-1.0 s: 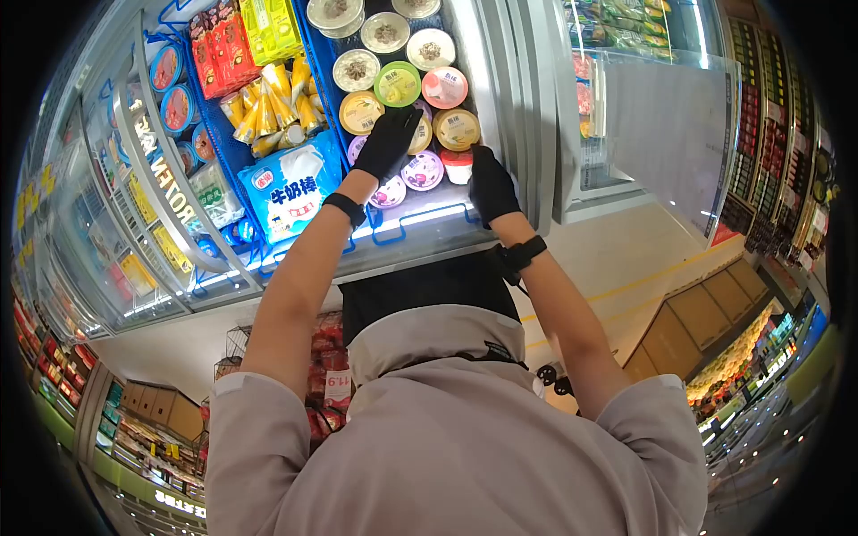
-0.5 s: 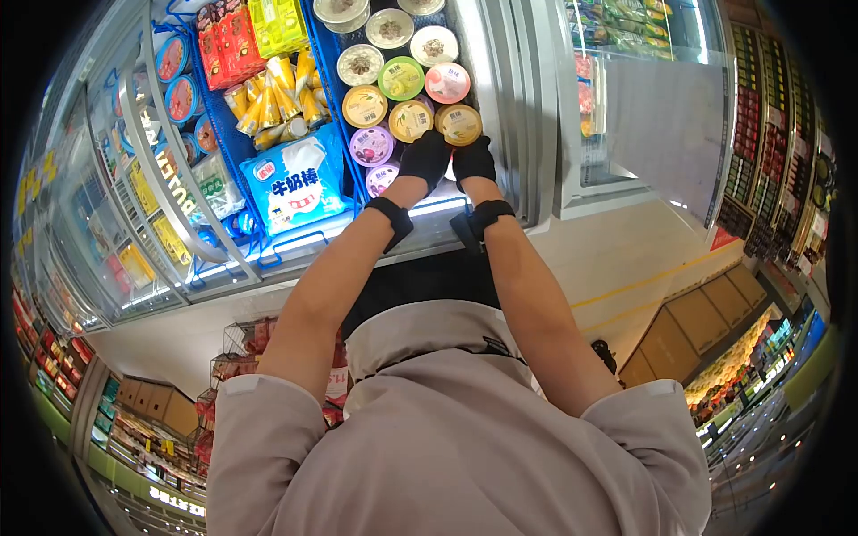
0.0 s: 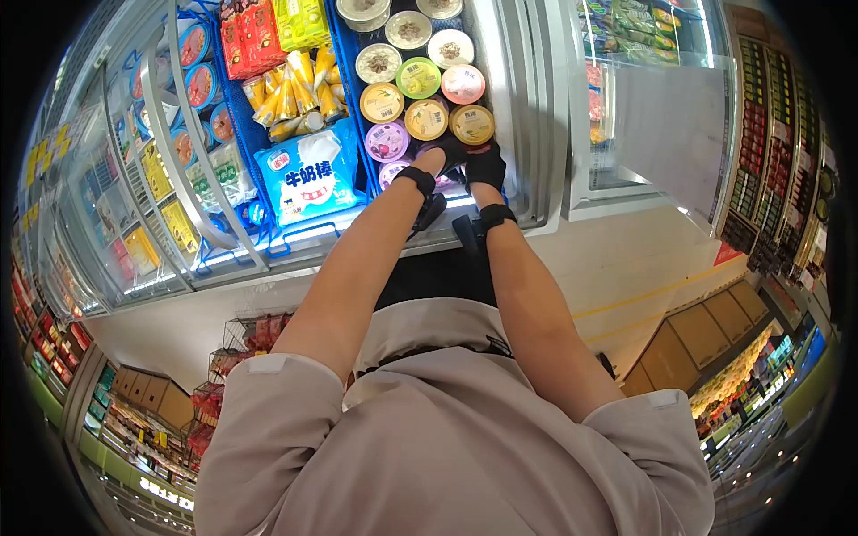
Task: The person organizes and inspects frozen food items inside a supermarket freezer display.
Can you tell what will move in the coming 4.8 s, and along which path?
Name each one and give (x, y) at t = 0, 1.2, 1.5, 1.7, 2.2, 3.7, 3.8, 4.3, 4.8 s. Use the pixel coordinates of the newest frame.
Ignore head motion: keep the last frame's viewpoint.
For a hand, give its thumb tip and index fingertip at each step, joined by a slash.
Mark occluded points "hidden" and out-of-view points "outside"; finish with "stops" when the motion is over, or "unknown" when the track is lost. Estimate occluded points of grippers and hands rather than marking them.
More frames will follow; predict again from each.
sliding glass freezer lid: (134, 167) (134, 167) (134, 167) (134, 167) (134, 167) (105, 231) (106, 231) (114, 235) (115, 237)
red-lidded ice cream cup: (459, 172) (475, 163) stops
left hand: (464, 149)/(459, 143) (409, 170)/(413, 157) (322, 170)/(321, 155) (277, 174)/(278, 159) (250, 187)/(251, 188) (144, 225)/(130, 218) (147, 220)/(136, 216) (150, 220)/(139, 217) (154, 223)/(147, 224)
right hand: (460, 148)/(486, 139) (441, 143)/(442, 141) (357, 125)/(356, 122) (295, 140)/(297, 128) (234, 166)/(234, 145) (166, 124)/(172, 116) (177, 155)/(182, 148) (224, 233)/(231, 222) (209, 221)/(204, 211)

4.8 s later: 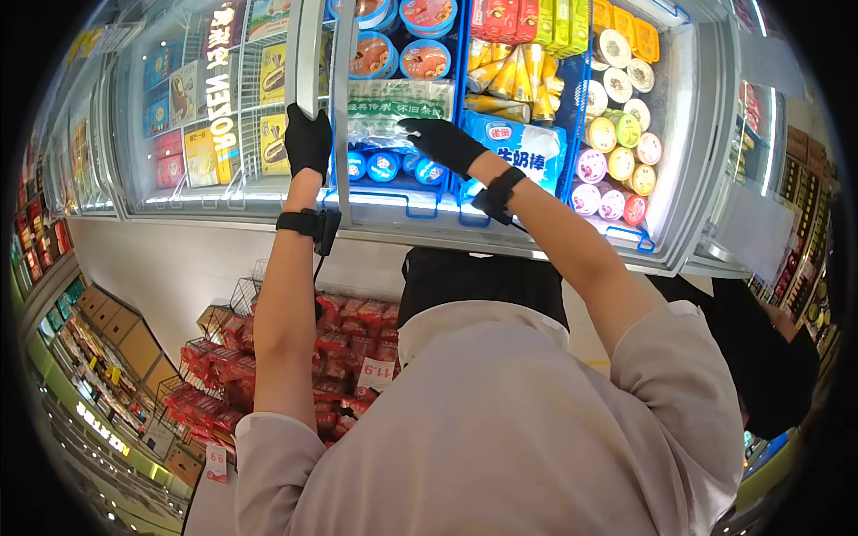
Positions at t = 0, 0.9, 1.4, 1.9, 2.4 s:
sliding glass freezer lid: (221, 100) (562, 94) (634, 124) (627, 117) (612, 137)
left hand: (326, 106)/(306, 104) (653, 189)/(634, 158) (690, 218)/(684, 194) (690, 231)/(689, 210) (590, 283)/(587, 270)
right hand: (407, 146)/(399, 132) (689, 204)/(701, 190) (712, 225)/(723, 214) (695, 256)/(695, 246) (595, 309)/(584, 307)

